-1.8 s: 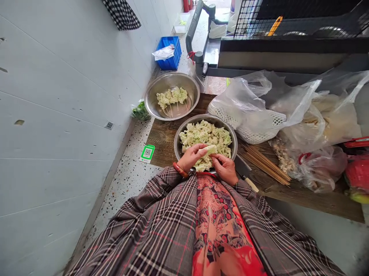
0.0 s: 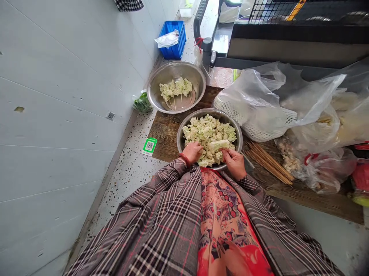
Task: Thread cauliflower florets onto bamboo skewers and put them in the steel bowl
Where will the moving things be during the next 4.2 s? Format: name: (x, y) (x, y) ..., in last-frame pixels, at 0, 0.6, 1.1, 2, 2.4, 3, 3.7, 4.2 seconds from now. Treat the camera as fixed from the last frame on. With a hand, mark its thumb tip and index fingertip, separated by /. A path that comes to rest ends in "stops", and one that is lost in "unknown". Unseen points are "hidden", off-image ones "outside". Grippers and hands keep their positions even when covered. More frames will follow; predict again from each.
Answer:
bamboo skewer with cauliflower: (220, 146) (217, 147) (214, 150) stops
cauliflower floret: hidden (195, 141) (195, 136) (196, 142) (196, 142) (204, 139) (205, 137) (207, 137)
left hand: (202, 154)/(205, 152) (197, 141)/(195, 140) (198, 138)/(194, 134) (202, 142)/(197, 140) (196, 141)/(193, 139) (202, 139)/(198, 140) (204, 142)/(199, 141) (206, 143)/(201, 142)
right hand: (223, 150)/(218, 150) (220, 152)/(216, 152) (218, 154)/(214, 155) (218, 155)/(212, 155) (216, 156)/(212, 157) stops

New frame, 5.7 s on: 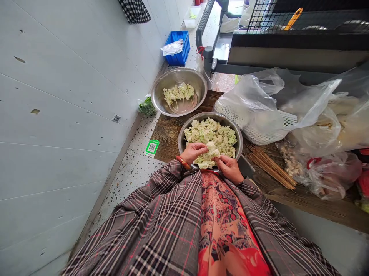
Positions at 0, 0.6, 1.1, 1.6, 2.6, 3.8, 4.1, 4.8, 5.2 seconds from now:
bamboo skewer with cauliflower: (213, 154) (231, 146) (224, 148) (217, 151) (212, 153) stops
cauliflower floret: (210, 146) (231, 140) (223, 142) (216, 144) (211, 147) (211, 147) (211, 147) (209, 146) hidden
left hand: (210, 150)/(208, 152) (198, 146)/(199, 145) (200, 159)/(200, 160) (197, 140)/(198, 136) (199, 143)/(196, 140) (202, 144)/(199, 143) (202, 144)/(198, 143) (203, 147)/(200, 146) (198, 142)/(201, 143)
right hand: (215, 159)/(215, 166) (232, 150)/(228, 150) (225, 152)/(221, 153) (220, 156)/(215, 156) (215, 159)/(212, 162) (215, 159)/(212, 162) (215, 158)/(212, 160) (214, 158)/(210, 160) (213, 157)/(209, 159)

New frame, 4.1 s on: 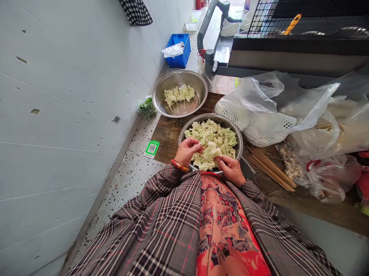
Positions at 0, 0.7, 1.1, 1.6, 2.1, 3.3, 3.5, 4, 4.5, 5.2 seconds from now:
bamboo skewer with cauliflower: (213, 154) (211, 154) (210, 153) (209, 154) (211, 154) (211, 148) (210, 147) (211, 145) (211, 148) (212, 150)
left hand: (203, 145)/(199, 144) (204, 148)/(201, 147) (199, 143)/(202, 144) (206, 145)/(205, 149) (209, 148)/(207, 150) (210, 146)/(205, 136) (209, 142)/(206, 134) (212, 143)/(209, 135) (209, 140)/(208, 139) (211, 144)/(208, 145)
right hand: (216, 159)/(213, 161) (214, 159)/(211, 162) (214, 158)/(210, 160) (212, 159)/(209, 159) (214, 160)/(210, 161) (213, 153)/(209, 156) (213, 152)/(208, 156) (214, 152)/(209, 156) (213, 153)/(210, 158) (214, 156)/(209, 158)

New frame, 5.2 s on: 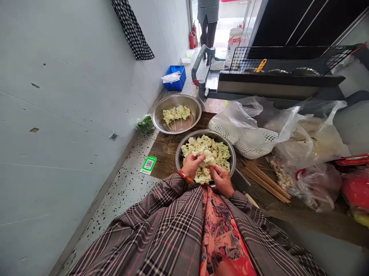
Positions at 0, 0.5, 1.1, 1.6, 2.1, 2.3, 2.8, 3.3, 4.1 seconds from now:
bamboo skewer with cauliflower: (208, 162) (209, 162) (210, 164) (211, 166) (228, 162) (223, 164) (222, 164) (219, 164) (211, 166)
cauliflower floret: (205, 155) (206, 155) (207, 157) (208, 160) (227, 156) (222, 158) (221, 158) (218, 158) hidden
left hand: (207, 156)/(204, 157) (203, 151)/(202, 153) (205, 155)/(203, 161) (207, 158)/(206, 164) (197, 158)/(197, 156) (203, 173)/(203, 172) (200, 173)/(201, 175) (200, 176)/(203, 169) (198, 151)/(196, 151)
right hand: (210, 167)/(206, 170) (211, 167)/(207, 169) (212, 169)/(207, 172) (210, 170)/(212, 178) (230, 166)/(226, 168) (225, 168)/(222, 172) (223, 168)/(220, 171) (220, 167)/(218, 170) (214, 172)/(212, 176)

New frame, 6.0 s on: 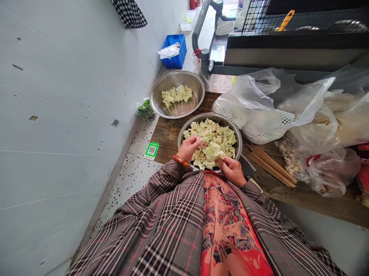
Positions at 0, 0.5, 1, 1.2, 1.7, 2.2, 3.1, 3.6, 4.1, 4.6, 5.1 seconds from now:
cauliflower floret: (205, 141) (207, 145) (207, 146) (207, 146) (215, 142) (214, 143) (209, 146) hidden hidden hidden hidden
cauliflower floret: hidden hidden hidden hidden hidden hidden (192, 136) (201, 135) stops
left hand: (205, 141)/(204, 143) (208, 145)/(205, 147) (208, 143)/(206, 146) (207, 143)/(204, 147) (195, 138)/(197, 138) (202, 166)/(202, 167) (193, 139)/(188, 136) (198, 137)/(193, 136) stops
right hand: (218, 160)/(219, 167) (216, 159)/(215, 164) (214, 160)/(214, 167) (216, 160)/(212, 162) (224, 155)/(220, 156) (224, 156)/(222, 162) (219, 159)/(220, 167) (219, 160)/(217, 164) (218, 161)/(215, 163) (218, 161)/(216, 165) (218, 161)/(217, 166)

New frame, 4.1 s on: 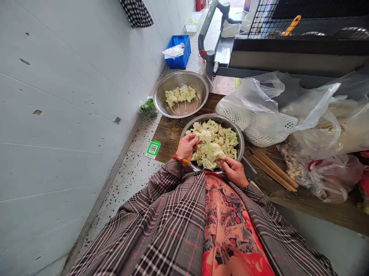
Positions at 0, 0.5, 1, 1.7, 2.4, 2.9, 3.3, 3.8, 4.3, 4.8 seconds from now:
left hand: (201, 137)/(196, 137) (201, 139)/(196, 137) (201, 138)/(196, 137) (203, 140)/(201, 140) (204, 142)/(200, 145) (204, 143)/(200, 145) (206, 138)/(207, 142) (206, 138)/(206, 143) (209, 137)/(209, 141) (210, 138)/(209, 142)
right hand: (220, 161)/(217, 164) (220, 161)/(218, 166) (220, 161)/(219, 167) (221, 161)/(219, 166) (222, 161)/(223, 168) (221, 160)/(224, 169) (220, 159)/(222, 168) (224, 158)/(219, 160) (223, 158)/(219, 162) (221, 156)/(223, 165)

